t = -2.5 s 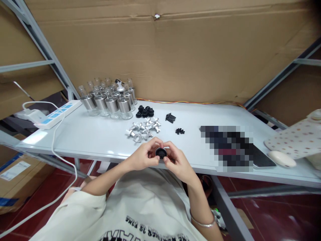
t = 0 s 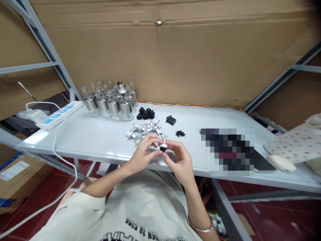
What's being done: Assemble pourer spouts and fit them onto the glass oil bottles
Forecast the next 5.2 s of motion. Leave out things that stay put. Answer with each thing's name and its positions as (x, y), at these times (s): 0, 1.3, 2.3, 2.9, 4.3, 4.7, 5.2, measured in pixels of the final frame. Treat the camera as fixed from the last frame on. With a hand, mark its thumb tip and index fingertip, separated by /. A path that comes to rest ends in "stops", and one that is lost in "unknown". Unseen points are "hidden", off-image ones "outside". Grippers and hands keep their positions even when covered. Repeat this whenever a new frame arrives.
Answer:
black flip lever: hidden (172, 121) (167, 139) stops
left hand: (162, 151)/(164, 145) (164, 155)/(170, 148) (164, 155)/(170, 145) (163, 158)/(163, 134) (164, 157)/(165, 133) (164, 156)/(165, 134) (164, 157)/(164, 135)
right hand: (164, 152)/(166, 145) (176, 124)/(176, 124) (166, 143)/(171, 145) (169, 143)/(167, 138) (171, 143)/(168, 141) (170, 145)/(168, 141) (164, 152)/(168, 143)

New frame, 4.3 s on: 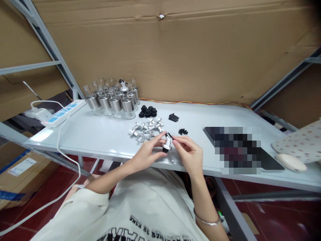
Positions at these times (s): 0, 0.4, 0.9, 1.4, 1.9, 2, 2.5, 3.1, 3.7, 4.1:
silver pourer spout with black stopper: (167, 145) (167, 145) (167, 146) (164, 142) (165, 143) (165, 143) (167, 143) (170, 140) (179, 137) (178, 137)
black flip lever: (170, 136) (170, 136) (168, 137) (165, 132) (164, 134) (164, 134) (164, 135) (166, 131) (178, 127) (179, 127)
glass oil bottle with steel sleeve: (115, 105) (115, 105) (115, 105) (115, 105) (115, 105) (115, 105) (115, 105) (115, 105) (106, 92) (119, 103)
left hand: (166, 155)/(167, 131) (167, 154)/(167, 132) (166, 155)/(167, 133) (165, 150)/(161, 129) (161, 143)/(167, 139) (161, 143)/(167, 139) (163, 147)/(173, 141) (116, 96)/(109, 83) (109, 87)/(104, 81) unknown
right hand: (173, 141)/(171, 139) (172, 143)/(171, 139) (166, 150)/(171, 141) (167, 148)/(168, 141) (169, 146)/(166, 140) (168, 148)/(166, 140) (166, 147)/(170, 143) (170, 143)/(168, 138) (179, 139)/(180, 136) (179, 139)/(180, 137)

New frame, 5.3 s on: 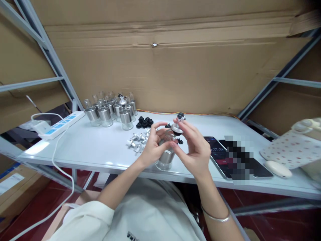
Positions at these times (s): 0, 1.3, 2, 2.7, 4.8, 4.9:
silver pourer spout with black stopper: (177, 128) (172, 134) (173, 136) (126, 102) (110, 102) (110, 102)
black flip lever: (181, 116) (174, 125) (176, 127) (122, 91) (108, 96) (108, 96)
glass oil bottle with steel sleeve: (166, 154) (165, 156) (167, 156) (135, 128) (114, 117) (114, 117)
left hand: (175, 143)/(166, 126) (176, 148)/(170, 133) (177, 148)/(171, 133) (131, 113)/(124, 101) (172, 163)/(176, 158) (160, 155)/(166, 151)
right hand: (171, 142)/(179, 123) (167, 141)/(168, 136) (168, 144)/(170, 135) (183, 149)/(190, 142) (159, 160)/(151, 152) (158, 159)/(154, 158)

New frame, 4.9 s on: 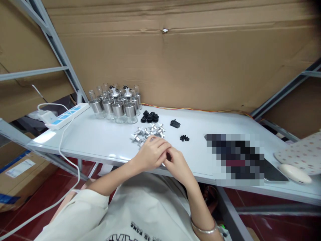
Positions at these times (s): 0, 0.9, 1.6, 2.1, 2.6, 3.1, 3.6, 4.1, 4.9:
silver pourer spout: hidden (167, 142) (174, 145) (171, 151) (169, 146) stops
small black spout tip: hidden hidden hidden hidden hidden (188, 139) (190, 143) (189, 146) (178, 142)
left hand: (165, 150)/(171, 147) (163, 150)/(172, 147) (168, 154)/(175, 150) (171, 160)/(173, 152) (169, 156)/(173, 150) (170, 158)/(171, 152) (171, 160)/(170, 153) (170, 158)/(172, 152) (169, 156)/(171, 150)
right hand: (162, 154)/(158, 154) (168, 147)/(168, 142) (176, 145)/(173, 146) (172, 144)/(167, 143) (195, 141)/(191, 136) (188, 144)/(189, 138) (191, 145)/(189, 142) (190, 147)/(186, 147) (177, 143)/(180, 141)

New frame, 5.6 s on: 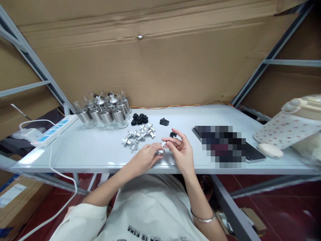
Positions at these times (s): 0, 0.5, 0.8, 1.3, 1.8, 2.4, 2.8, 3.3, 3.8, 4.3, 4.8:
small black spout tip: (166, 142) (165, 141) (165, 142) (161, 139) stops
left hand: (160, 155)/(164, 150) (161, 155)/(164, 151) (162, 155)/(164, 151) (159, 152)/(160, 147) (160, 154)/(160, 148) (159, 153)/(160, 146) (156, 151)/(158, 145) (157, 150)/(159, 149) (157, 151)/(159, 149) (143, 139)/(148, 138) (134, 117)/(137, 116)
right hand: (167, 141)/(170, 129) (166, 141)/(168, 141) (164, 141)/(166, 143) (157, 152)/(160, 139) (158, 151)/(165, 136) (159, 149)/(160, 143) (158, 150)/(162, 145) (159, 149)/(163, 147) (159, 149)/(159, 148) stops

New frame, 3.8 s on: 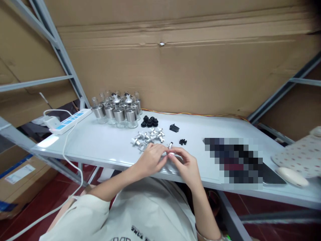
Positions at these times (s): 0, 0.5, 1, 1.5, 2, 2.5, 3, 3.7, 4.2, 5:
silver pourer spout: (169, 149) (169, 150) (169, 150) (170, 149) (182, 145) (179, 150) (174, 150) (173, 154) (168, 149) (170, 151)
small black spout tip: (172, 143) (171, 145) (171, 144) (172, 143) (188, 142) hidden hidden hidden hidden hidden
black ribbed stopper: hidden hidden hidden (161, 124) (169, 153) (166, 149) (166, 148) (169, 153) (166, 151) (170, 154)
left hand: (166, 155)/(168, 154) (154, 142)/(158, 141) (145, 118)/(148, 117) (159, 125)/(162, 122) (168, 157)/(168, 152) (163, 153)/(163, 148) (163, 149)/(164, 144) (167, 155)/(168, 154) (166, 153)/(161, 152) (167, 157)/(169, 148)
right hand: (169, 154)/(168, 153) (168, 156)/(168, 154) (168, 156)/(168, 155) (170, 154)/(169, 154) (180, 148)/(191, 137) (183, 148)/(182, 151) (177, 151)/(176, 150) (176, 152)/(174, 154) (167, 156)/(166, 147) (171, 157)/(167, 147)

